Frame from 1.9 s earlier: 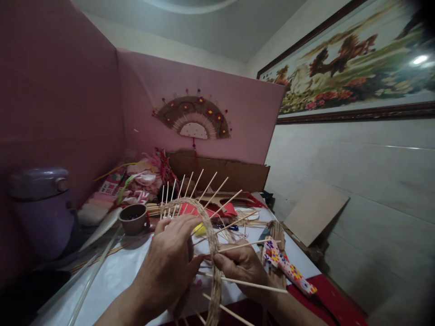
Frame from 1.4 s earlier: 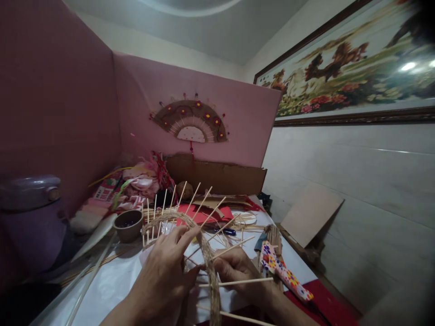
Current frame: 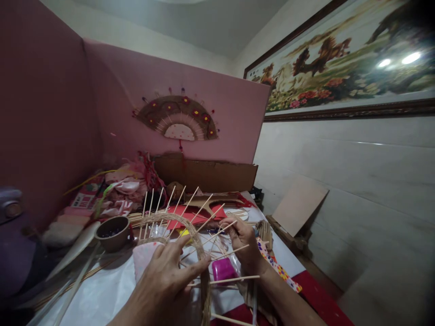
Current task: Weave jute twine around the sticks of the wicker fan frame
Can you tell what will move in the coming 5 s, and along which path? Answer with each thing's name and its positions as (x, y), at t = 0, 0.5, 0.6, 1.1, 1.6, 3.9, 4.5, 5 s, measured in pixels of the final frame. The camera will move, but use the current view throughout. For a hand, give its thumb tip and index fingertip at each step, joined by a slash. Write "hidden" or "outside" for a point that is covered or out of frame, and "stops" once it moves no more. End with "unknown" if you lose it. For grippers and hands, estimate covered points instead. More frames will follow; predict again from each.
wicker fan frame with sticks: (189, 257) (184, 265) (185, 266) (191, 259) (191, 260) (190, 267) (191, 268) (196, 266)
jute twine strand: (223, 226) (228, 220) (230, 220) (220, 232) (213, 239) (212, 238) (228, 219) (227, 220)
left hand: (175, 276)/(209, 258) (174, 281)/(211, 271) (173, 284)/(213, 275) (174, 290)/(218, 273) (176, 288)/(211, 252) (178, 290)/(210, 249) (177, 292)/(212, 259) (180, 299)/(218, 267)
right hand: (225, 224)/(220, 225) (230, 217)/(232, 222) (231, 214)/(232, 219) (217, 229)/(217, 232) (212, 242)/(211, 246) (215, 239)/(212, 240) (232, 219)/(226, 219) (227, 219)/(225, 221)

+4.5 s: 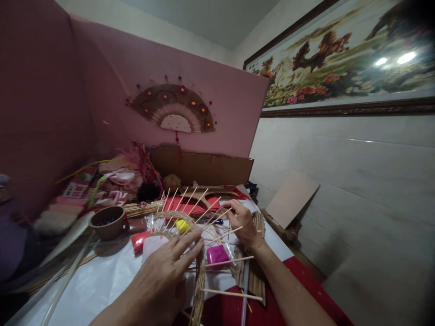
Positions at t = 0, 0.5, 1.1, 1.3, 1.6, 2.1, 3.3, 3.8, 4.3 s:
wicker fan frame with sticks: (186, 254) (191, 251) (183, 254) (174, 250) (166, 248) (162, 250) (154, 238) (154, 239) (160, 245)
jute twine strand: (223, 208) (222, 209) (233, 206) (223, 214) (219, 218) (217, 213) (201, 221) (201, 221) (209, 212)
brown cardboard cutout piece: (214, 192) (214, 192) (214, 192) (214, 192) (214, 192) (214, 192) (202, 173) stops
left hand: (172, 276)/(207, 244) (175, 281)/(212, 252) (183, 282)/(214, 262) (178, 273)/(203, 256) (169, 274)/(196, 250) (162, 278)/(191, 244) (158, 252)/(183, 234) (158, 257)/(185, 235) (153, 274)/(191, 238)
right hand: (226, 209)/(221, 209) (222, 209)/(220, 211) (234, 204)/(231, 206) (228, 217)/(221, 218) (222, 217)/(220, 222) (219, 206)/(218, 214) (198, 160)/(199, 158) (206, 168)/(201, 173) (216, 200)/(210, 211)

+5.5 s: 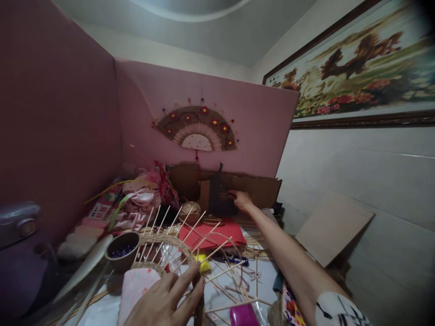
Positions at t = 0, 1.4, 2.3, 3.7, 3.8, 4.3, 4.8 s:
wicker fan frame with sticks: (172, 278) (176, 302) (196, 322) (202, 316) (203, 319) (203, 311) (212, 320)
jute twine strand: (230, 249) hidden (235, 243) (241, 240) (237, 252) (234, 284) (241, 300)
brown cardboard cutout piece: (223, 196) (228, 204) stops
left hand: (173, 304)/(208, 283) outside/(216, 299) outside outside outside outside outside

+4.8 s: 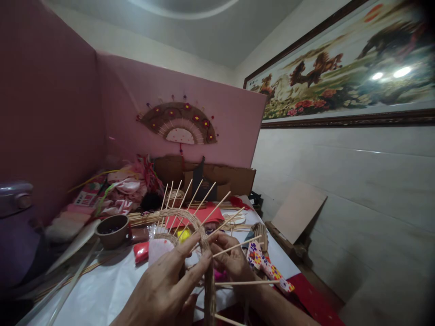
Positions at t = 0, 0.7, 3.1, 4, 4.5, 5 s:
wicker fan frame with sticks: (189, 252) (189, 258) (237, 214) (221, 202) (206, 217) (202, 221)
jute twine strand: (211, 242) (213, 240) hidden (153, 202) (173, 216) (172, 226)
left hand: (183, 282)/(212, 256) (181, 289)/(213, 261) (229, 189)/(214, 172) (127, 191)/(124, 186) (186, 223)/(185, 215) (179, 225)/(181, 224)
right hand: (212, 244)/(207, 250) (209, 243)/(210, 242) (201, 239)/(204, 225) (230, 216)/(228, 215) (217, 236)/(210, 231) (216, 231)/(206, 230)

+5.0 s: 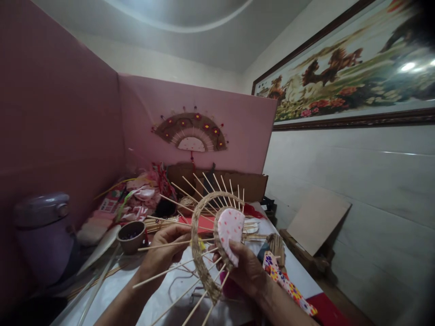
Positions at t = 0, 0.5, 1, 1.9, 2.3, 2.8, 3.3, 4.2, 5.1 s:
wicker fan frame with sticks: (215, 231) (226, 219) (228, 215) (234, 204) (239, 205) (241, 209) (238, 212) (246, 209) (248, 204)
jute twine strand: (187, 236) (199, 241) (203, 241) (195, 241) (194, 235) (209, 240) (203, 252) (203, 245) (207, 246)
left hand: (194, 235)/(195, 233) (201, 244)/(206, 237) (193, 244)/(203, 241) (205, 254)/(213, 247) (195, 250)/(207, 241) (206, 246)/(214, 247) (205, 254)/(211, 243) (203, 248)/(213, 252) (203, 259)/(211, 248)
right hand: (229, 242)/(219, 241) (235, 232)/(230, 230) (238, 227)/(234, 227) (237, 227)/(236, 223) (243, 225)/(243, 221) (247, 221)/(245, 220) (245, 222)/(241, 223) (249, 220)/(247, 218) (248, 222)/(248, 220)

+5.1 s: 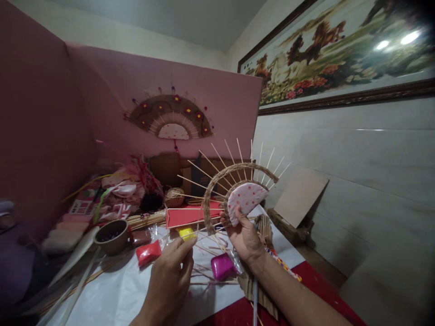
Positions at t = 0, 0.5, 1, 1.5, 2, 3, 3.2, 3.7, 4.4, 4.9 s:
wicker fan frame with sticks: (235, 190) (234, 192) (235, 193) (244, 193) (232, 198) (227, 196) (223, 202) (230, 198) (235, 199) (235, 200)
jute twine strand: (194, 237) (197, 241) (200, 239) (203, 237) (210, 253) (199, 248) (198, 261) (199, 246) stops
left hand: (190, 251)/(199, 239) (198, 255)/(206, 240) (194, 253)/(202, 244) (200, 252)/(207, 243) (211, 261)/(215, 261) (203, 255)/(206, 264) (202, 257)/(208, 268) (204, 246)/(201, 265) (204, 247)/(202, 269) (205, 247)/(206, 270)
right hand: (235, 209)/(235, 206) (235, 208)/(233, 207) (238, 206)/(236, 206) (249, 201)/(244, 199) (239, 204)/(233, 207) (229, 217)/(226, 213) (226, 222)/(216, 225) (224, 217)/(214, 221) (217, 226)/(212, 219) (218, 226)/(210, 226)

